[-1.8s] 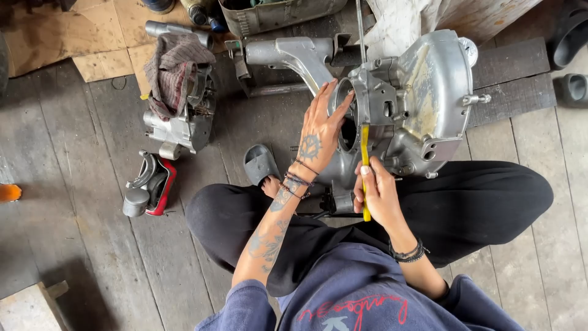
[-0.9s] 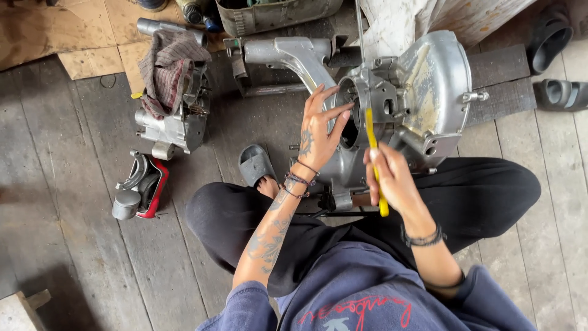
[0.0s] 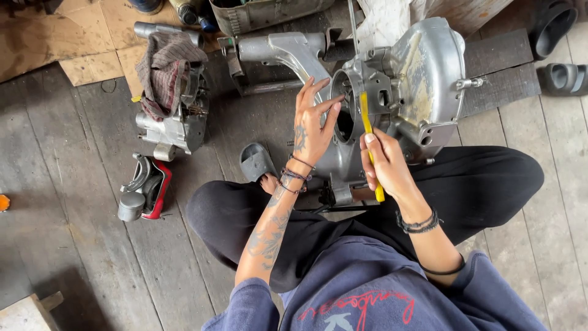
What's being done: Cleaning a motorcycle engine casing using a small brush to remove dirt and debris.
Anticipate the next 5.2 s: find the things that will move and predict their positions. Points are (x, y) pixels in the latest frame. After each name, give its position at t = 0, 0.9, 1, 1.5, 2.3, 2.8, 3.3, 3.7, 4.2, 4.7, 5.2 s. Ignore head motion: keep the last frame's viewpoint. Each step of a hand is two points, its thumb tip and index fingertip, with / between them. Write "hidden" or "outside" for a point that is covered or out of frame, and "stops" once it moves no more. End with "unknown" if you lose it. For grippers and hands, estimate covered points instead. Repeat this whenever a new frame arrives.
small yellow-handled brush: (370, 146) (376, 163) (376, 162) (379, 145) (381, 149) (378, 168) (371, 167) (373, 168) (375, 171) (374, 168) (382, 161)
right hand: (373, 135)/(362, 148) (377, 152)/(365, 166) (377, 150)/(365, 164) (378, 135)/(368, 150) (380, 148)/(377, 163) (378, 163)/(372, 179) (371, 162)/(365, 175) (373, 161)/(363, 174) (375, 164)/(367, 176) (372, 161)/(364, 172) (380, 155)/(373, 167)

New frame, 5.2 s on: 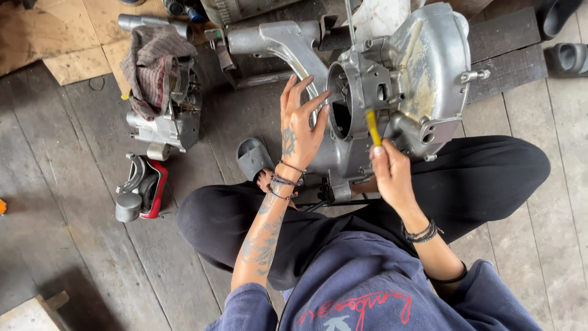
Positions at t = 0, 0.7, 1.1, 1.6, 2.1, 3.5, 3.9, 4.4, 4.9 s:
small yellow-handled brush: (380, 155) (378, 166) (370, 166) (368, 160) (377, 157) (386, 162) (379, 162) (376, 145) (379, 164)
right hand: (378, 149)/(371, 162) (376, 159)/(371, 170) (366, 160)/(361, 172) (365, 156)/(361, 170) (375, 153)/(369, 165) (382, 165)/(391, 164) (377, 163)/(380, 166) (380, 146)/(366, 149) (382, 161)/(369, 167)

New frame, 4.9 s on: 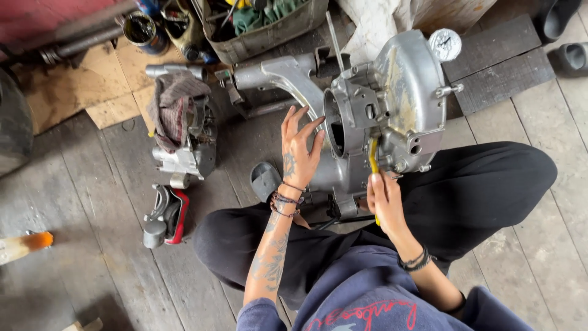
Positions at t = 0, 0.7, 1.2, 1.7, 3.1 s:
small yellow-handled brush: (376, 178) (368, 173) (362, 165) (356, 171) (329, 156)
large silver engine casing with swing arm: (369, 122) (361, 126) (362, 123) (358, 112) (342, 128)
left hand: (323, 129)/(323, 117) (341, 148)/(333, 134) (341, 137)/(332, 134) (331, 133)/(331, 128) (329, 154)/(320, 153)
right hand: (378, 175)/(368, 182) (371, 172)/(362, 172) (363, 159)/(355, 172) (360, 163)/(352, 174) (320, 184)/(316, 156)

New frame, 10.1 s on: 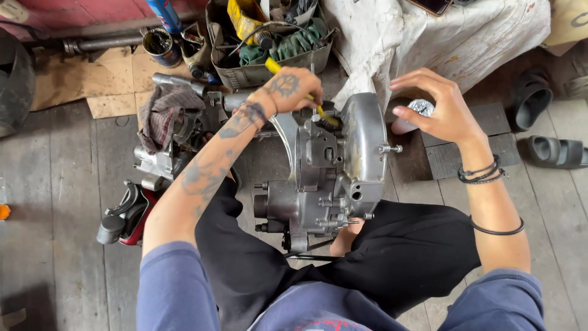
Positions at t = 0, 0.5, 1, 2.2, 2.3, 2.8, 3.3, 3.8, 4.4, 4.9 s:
small yellow-handled brush: (302, 94) (305, 55) (322, 50) (382, 63) (383, 57) (368, 62) (370, 55) (320, 76) (337, 56) (330, 53)
left hand: (316, 111)/(315, 107) (305, 69)/(289, 28) (308, 50)/(304, 43) (152, 99)/(158, 95) (135, 139)/(141, 122) (145, 179)/(156, 160) (183, 121)/(183, 112) (278, 85)/(272, 68) (275, 83)/(255, 60) (280, 84)/(260, 54)
right hand: (394, 113)/(391, 93) (391, 95)/(390, 82) (341, 76)/(338, 46) (389, 23)/(385, 42) (395, 27)/(388, 43) (383, 29)/(376, 44) (382, 14)/(375, 36) (309, 52)/(326, 74) (319, 57)/(331, 73) (310, 53)/(329, 67)

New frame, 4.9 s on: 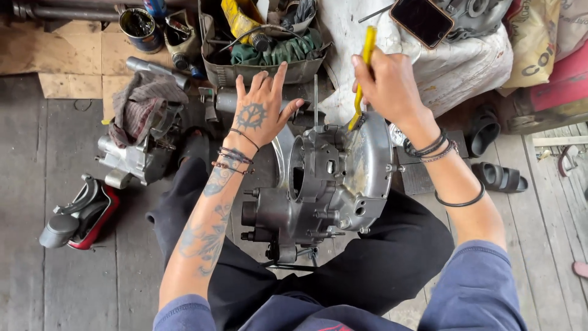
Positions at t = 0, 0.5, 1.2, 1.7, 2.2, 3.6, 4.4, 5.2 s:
small yellow-handled brush: (362, 79) (347, 97) (335, 116) (335, 114) (345, 91) (353, 77) (341, 96) (332, 95)
left hand: (301, 100)/(282, 64) (303, 103)/(284, 67) (302, 103)/(280, 65) (301, 102)/(278, 66) (285, 124)/(268, 117) (283, 131)/(267, 121) (285, 133)/(270, 119) (323, 86)/(335, 93)
right hand: (342, 75)/(357, 92) (336, 84)/(350, 98) (327, 95)/(341, 103) (329, 98)/(341, 105) (334, 77)/(348, 93) (338, 65)/(353, 84) (338, 87)/(344, 96) (358, 152)/(348, 104)

